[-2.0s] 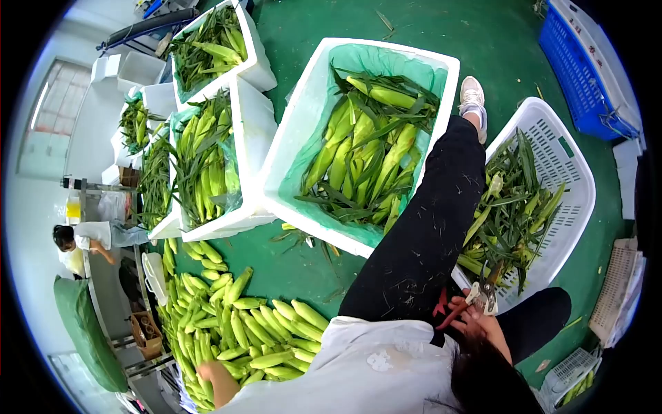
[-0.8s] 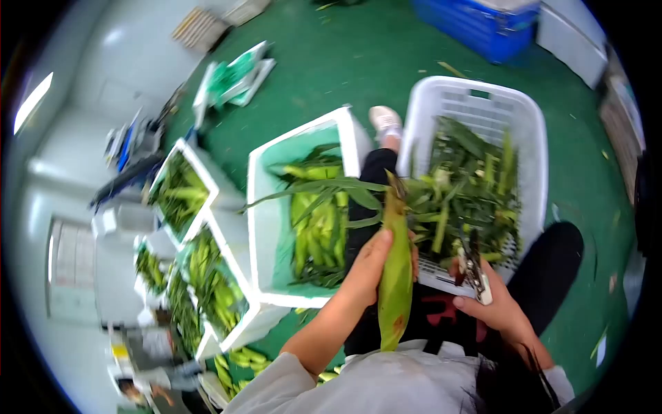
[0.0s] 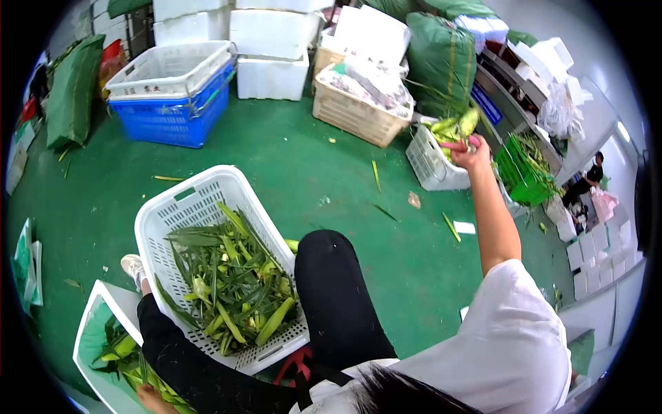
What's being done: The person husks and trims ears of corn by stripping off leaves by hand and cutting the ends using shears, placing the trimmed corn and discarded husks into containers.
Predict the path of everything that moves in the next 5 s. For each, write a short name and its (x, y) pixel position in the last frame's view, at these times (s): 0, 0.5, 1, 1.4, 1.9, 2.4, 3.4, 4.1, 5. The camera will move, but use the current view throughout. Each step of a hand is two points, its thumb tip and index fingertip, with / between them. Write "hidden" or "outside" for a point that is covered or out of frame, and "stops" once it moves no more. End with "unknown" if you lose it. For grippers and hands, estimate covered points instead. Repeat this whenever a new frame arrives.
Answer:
pruning shears with pink handles: (468, 143) (288, 273) (271, 293) (247, 309) (219, 344) (254, 311) (280, 329) (295, 299) (237, 312)
green ear of corn: (123, 347) (123, 347) (119, 347) (132, 354) (166, 353) (212, 341) (194, 285) (191, 311) (205, 320)
left hand: (119, 369)/(119, 362) (197, 375)/(201, 382) (128, 343)/(125, 339) (139, 358)/(140, 358) (172, 359)/(161, 339) (225, 364)/(211, 327) (190, 277)/(180, 265) (165, 294)/(176, 288) (214, 329)/(207, 311)
right hand: (469, 132)/(459, 135) (284, 282)/(277, 274) (266, 309)/(271, 295) (245, 331)/(247, 312) (229, 379)/(205, 341) (264, 340)/(250, 324) (272, 340)/(263, 333) (281, 321)/(280, 302) (234, 338)/(230, 314)

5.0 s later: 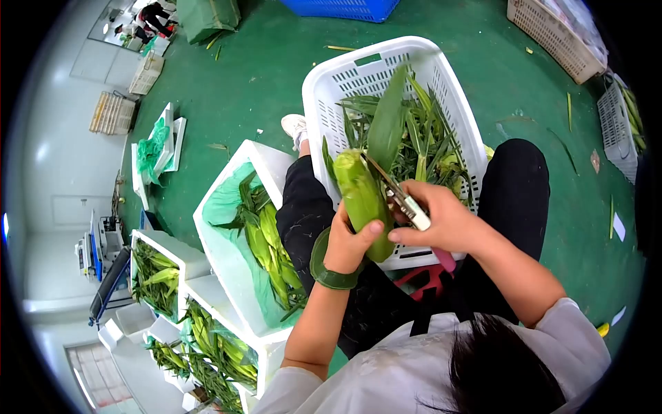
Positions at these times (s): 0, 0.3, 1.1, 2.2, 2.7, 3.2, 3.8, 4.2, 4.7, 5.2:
pruning shears with pink handles: (411, 208) (454, 191) (508, 189) hidden (539, 185) (472, 246) (405, 199) (428, 216) (446, 212) (432, 248)
green ear of corn: (365, 205) (387, 214) (423, 248) hidden hidden hidden hidden hidden hidden hidden
green ear of corn: hidden hidden hidden (306, 244) (308, 235) (303, 243) (337, 192) (367, 198) (371, 232) (365, 199)
left hand: (374, 220)/(370, 195) (394, 238)/(386, 193) (401, 265)/(402, 206) (315, 237)/(317, 240) (325, 231)/(315, 219) (322, 254)/(313, 244) (335, 243)/(307, 197) (351, 246)/(345, 199) (342, 243)/(354, 213) (349, 190)/(368, 183)
right hand: (394, 240)/(399, 207) (431, 219)/(428, 206) (467, 233)/(455, 205) (610, 239)/(613, 229) (524, 201)/(530, 166) (454, 270)/(456, 234) (390, 236)/(398, 174) (415, 233)/(421, 230) (434, 246)/(434, 194) (417, 267)/(429, 228)

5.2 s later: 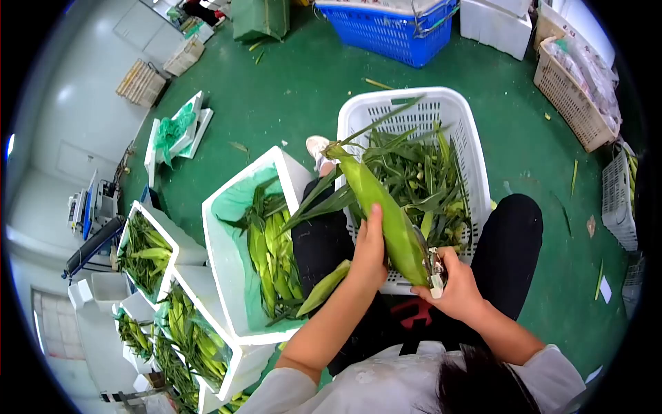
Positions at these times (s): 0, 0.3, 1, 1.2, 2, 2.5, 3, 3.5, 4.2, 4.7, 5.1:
pruning shears with pink handles: (435, 271) (490, 227) (446, 251) (443, 251) (480, 246) (491, 255) (509, 260) (512, 248) (507, 246) stops
green ear of corn: (387, 219) (352, 248) (379, 269) (374, 272) (422, 271) (436, 270) (459, 263) (453, 265) (583, 351) hidden hidden
green ear of corn: hidden hidden hidden hidden hidden hidden hidden hidden (270, 278) (285, 257) (292, 247)
left hand: (375, 208)/(389, 208) (337, 216)/(370, 202) (379, 265)/(401, 260) (379, 263)/(401, 266) (428, 271)/(425, 242) (444, 274)/(435, 244) (413, 216)/(403, 221) (432, 249)/(442, 226) (361, 243)/(350, 217) unknown
right hand: (420, 286)/(436, 254) (462, 246)/(470, 221) (435, 281)/(419, 244) (434, 274)/(433, 256) (467, 256)/(457, 255) (470, 269)/(464, 256) (481, 271)/(481, 251) (497, 266)/(485, 245) unknown

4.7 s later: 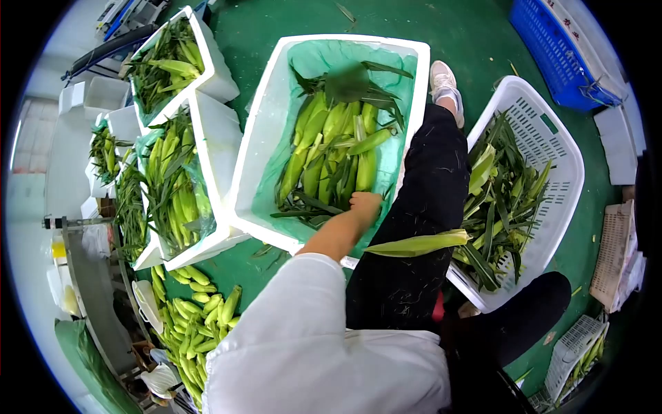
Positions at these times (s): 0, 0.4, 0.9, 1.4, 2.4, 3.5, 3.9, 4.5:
pruning shears with pink handles: (567, 323) (563, 319) (549, 268) (566, 341) (545, 313) (529, 335) (517, 301) (545, 245)
green ear of corn: (383, 168) (374, 153) (511, 224) (576, 242) (519, 287) (533, 268) (417, 234) (211, 381)

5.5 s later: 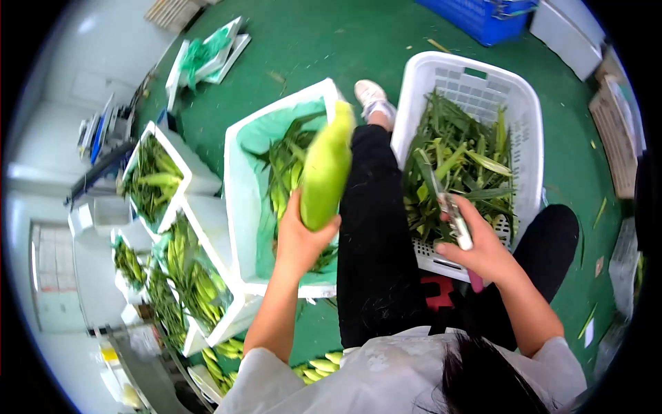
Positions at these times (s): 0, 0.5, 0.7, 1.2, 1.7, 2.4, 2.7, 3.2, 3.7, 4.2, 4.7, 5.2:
pruning shears with pink handles: (455, 221) (505, 238) (541, 238) (506, 284) (509, 255) (517, 272) (512, 282) (425, 305) (429, 289) (468, 268) (464, 238) (539, 235)
green ear of corn: (325, 171) (464, 210) (506, 240) (488, 245) (476, 252) (468, 272) (465, 286) (244, 363) hidden hidden hidden hidden
green ear of corn: hidden hidden hidden hidden hidden hidden hidden (300, 231) (300, 231) (311, 199) (398, 223) (491, 227)
left hand: (335, 216)/(314, 190) (428, 236)/(438, 198) (459, 227)/(498, 206) (484, 210)/(495, 220) (463, 224)/(480, 234) (457, 261)/(466, 259) (455, 251)/(467, 278) (233, 365)/(244, 356) (235, 275)/(236, 270) (313, 214)/(321, 221) (378, 270)/(369, 217) (466, 263)/(465, 218)
right hand: (440, 252)/(448, 201) (494, 252)/(495, 248) (548, 248)/(515, 245) (490, 298)/(507, 259) (493, 285)/(489, 251) (507, 297)/(495, 283) (502, 309)/(489, 280) (427, 341)/(417, 298) (426, 315)/(421, 291) (459, 289)/(454, 265) (450, 268)/(457, 211) (523, 250)/(517, 236)

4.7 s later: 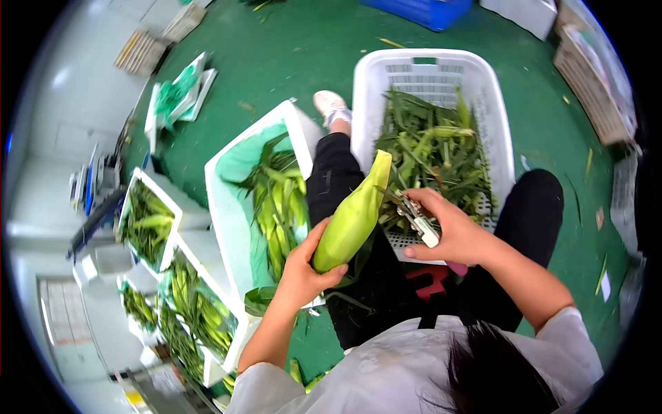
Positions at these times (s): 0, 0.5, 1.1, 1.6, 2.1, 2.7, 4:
pruning shears with pink handles: (419, 223) (505, 203) (517, 155) (460, 242) (479, 221) (468, 224) (447, 244)
green ear of corn: (350, 220) (442, 206) (473, 227) (426, 207) (417, 231) (338, 252) hidden
left hand: (344, 268)/(327, 221) (425, 246)/(420, 203) (431, 229)/(460, 201) (426, 208)/(424, 199) (414, 242)/(415, 225) (318, 244)/(363, 246) (290, 231)/(289, 238)
right hand: (409, 254)/(408, 198) (488, 221)/(482, 208) (508, 163)/(511, 146) (444, 268)/(453, 223) (473, 250)/(464, 238) (460, 233)/(449, 231) (442, 261)/(430, 252)

